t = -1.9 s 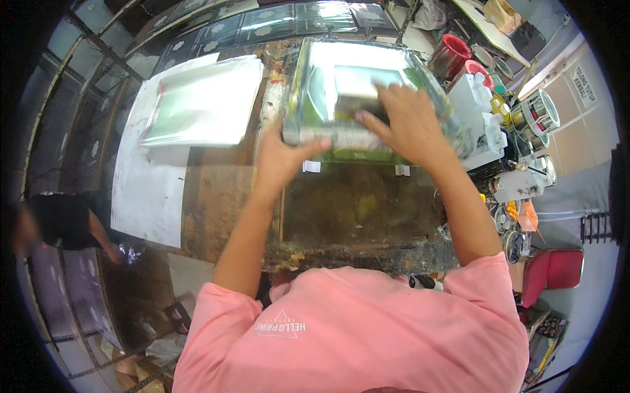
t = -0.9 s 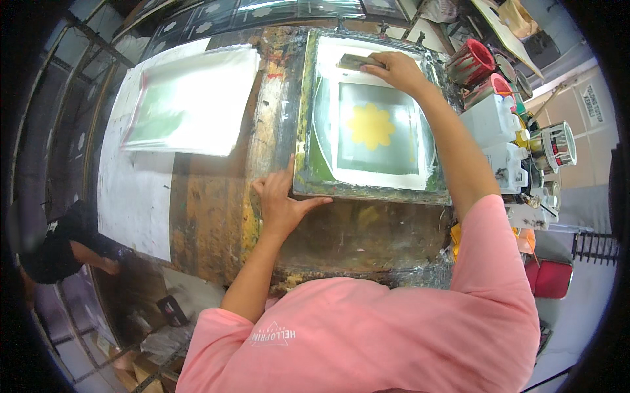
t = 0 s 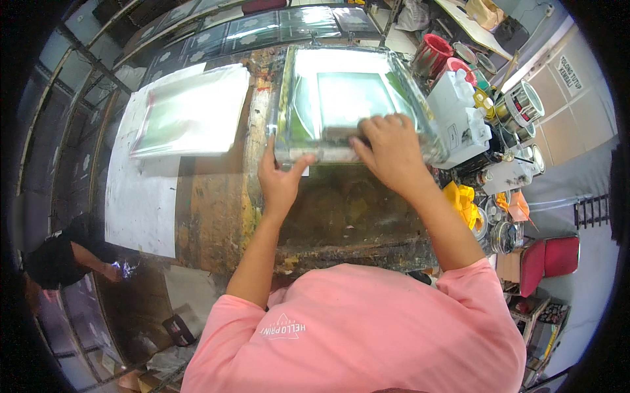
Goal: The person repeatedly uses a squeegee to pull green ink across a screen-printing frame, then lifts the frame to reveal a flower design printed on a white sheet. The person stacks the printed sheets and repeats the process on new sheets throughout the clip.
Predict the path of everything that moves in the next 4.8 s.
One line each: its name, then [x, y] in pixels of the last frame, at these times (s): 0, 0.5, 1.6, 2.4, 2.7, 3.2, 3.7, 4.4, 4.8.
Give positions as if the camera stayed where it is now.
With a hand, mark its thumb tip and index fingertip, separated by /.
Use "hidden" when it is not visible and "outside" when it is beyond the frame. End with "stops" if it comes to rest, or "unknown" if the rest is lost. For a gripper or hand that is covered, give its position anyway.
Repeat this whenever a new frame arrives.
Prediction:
screen-printing frame: [352, 101] [358, 62] [339, 39] [350, 51] [359, 46] [356, 45] [346, 45] [350, 103] [348, 112]
wooden squeegee: [349, 134] [347, 32] [348, 13] [350, 30] [353, 22] hidden hidden [350, 133] [345, 162]
clear plastic sheet: hidden [340, 124] [187, 124] [118, 262] [118, 262] hidden hidden hidden hidden
clear plastic sheet: hidden hidden hidden [188, 115] [228, 104] [340, 120] [340, 122] hidden hidden
left hand: [311, 153]/[276, 132] [317, 171]/[279, 146] [145, 163]/[127, 152] [205, 126]/[204, 125] [264, 124]/[259, 129] [395, 183]/[377, 138] [398, 190]/[385, 146] [321, 161]/[287, 136] [319, 190]/[284, 156]
right hand: [354, 140]/[366, 128] [356, 34]/[378, 37] [360, 16]/[375, 10] [358, 31]/[373, 23] [354, 23]/[375, 23] [355, 16]/[379, 24] [354, 15]/[377, 24] [352, 136]/[361, 121] [349, 172]/[357, 162]

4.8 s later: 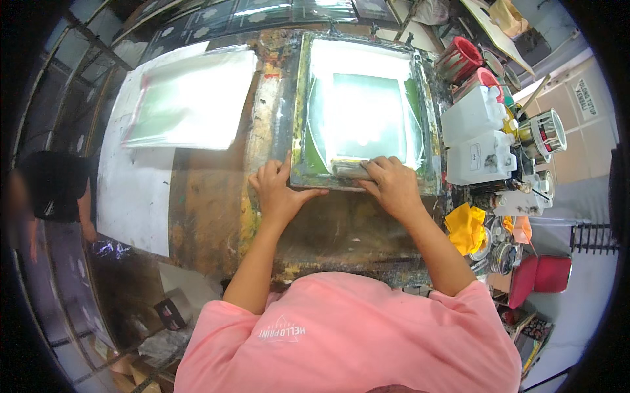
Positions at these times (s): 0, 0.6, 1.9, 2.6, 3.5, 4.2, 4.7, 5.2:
screen-printing frame: [365, 113] [364, 113] [380, 56] [377, 41] [370, 36] [377, 37] [388, 42] [381, 39]
wooden squeegee: [356, 168] [354, 59] [381, 32] [385, 16] [383, 15] [379, 11] [375, 52] [370, 90]
clear plastic sheet: hidden hidden [356, 124] [336, 113] [135, 184] [135, 184] hidden hidden
clear plastic sheet: hidden hidden hidden hidden [195, 100] [259, 99] [354, 120] [356, 122]
left hand: [325, 195]/[290, 154] [325, 195]/[288, 149] [324, 178]/[280, 144] [264, 120]/[248, 95] [225, 117]/[209, 99] [320, 127]/[306, 122] [411, 203]/[396, 148] [413, 204]/[403, 153]
right hand: [360, 179]/[369, 169] [354, 69]/[363, 63] [390, 38]/[410, 27] [393, 21]/[412, 11] [398, 21]/[416, 15] [391, 18]/[415, 18] [396, 4]/[417, 19] [394, 3]/[420, 16]

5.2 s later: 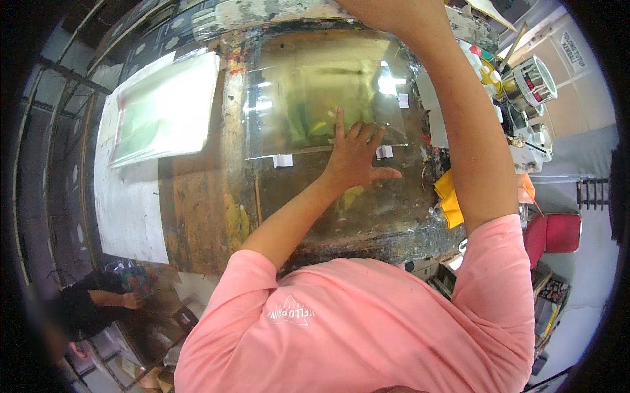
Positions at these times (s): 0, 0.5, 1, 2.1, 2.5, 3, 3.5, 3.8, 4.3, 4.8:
screen-printing frame: [315, 10] [332, 82] [333, 90] [338, 91] [344, 41] [340, 15] [313, 8] [312, 13] [303, 11] [316, 10]
wooden squeegee: [321, 63] [325, 98] [327, 140] [328, 138] [311, 6] outside outside outside outside outside
clear plastic sheet: [325, 100] [330, 148] hidden hidden [329, 106] [330, 100] [201, 124] [166, 147] [132, 248] [132, 248]
clear plastic sheet: hidden hidden hidden hidden hidden hidden hidden hidden [164, 112] [189, 104]
left hand: [399, 175]/[380, 123] [298, 140]/[264, 110] [305, 181]/[265, 145] [301, 160]/[256, 129] [289, 138]/[244, 105] [298, 122]/[272, 102] [147, 158]/[128, 142] [111, 190]/[90, 193] [195, 129]/[182, 120] [245, 111]/[240, 107]
right hand: outside [329, 103]/[339, 76] [332, 147]/[335, 131] [333, 143]/[348, 125] [321, 10]/[351, 7] outside outside outside outside outside

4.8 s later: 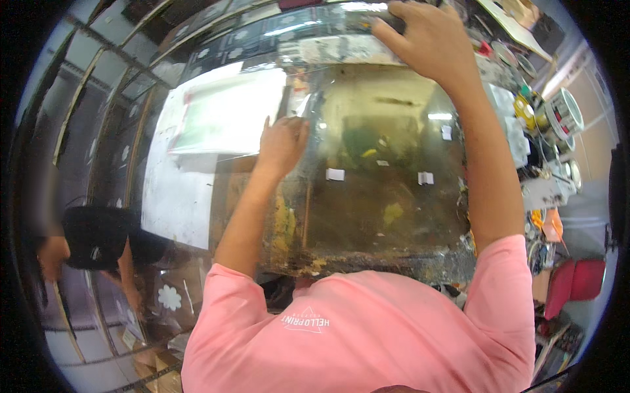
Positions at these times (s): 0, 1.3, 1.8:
screen-printing frame: [374, 45] [374, 47] [384, 109]
wooden squeegee: [370, 22] hidden [378, 131]
clear plastic sheet: [258, 110] [378, 128] [379, 171]
left hand: [307, 126]/[301, 122] [429, 200]/[417, 159] [351, 166]/[318, 128]
right hand: [378, 23]/[399, 15] [377, 20]/[406, 26] [381, 140]/[393, 123]

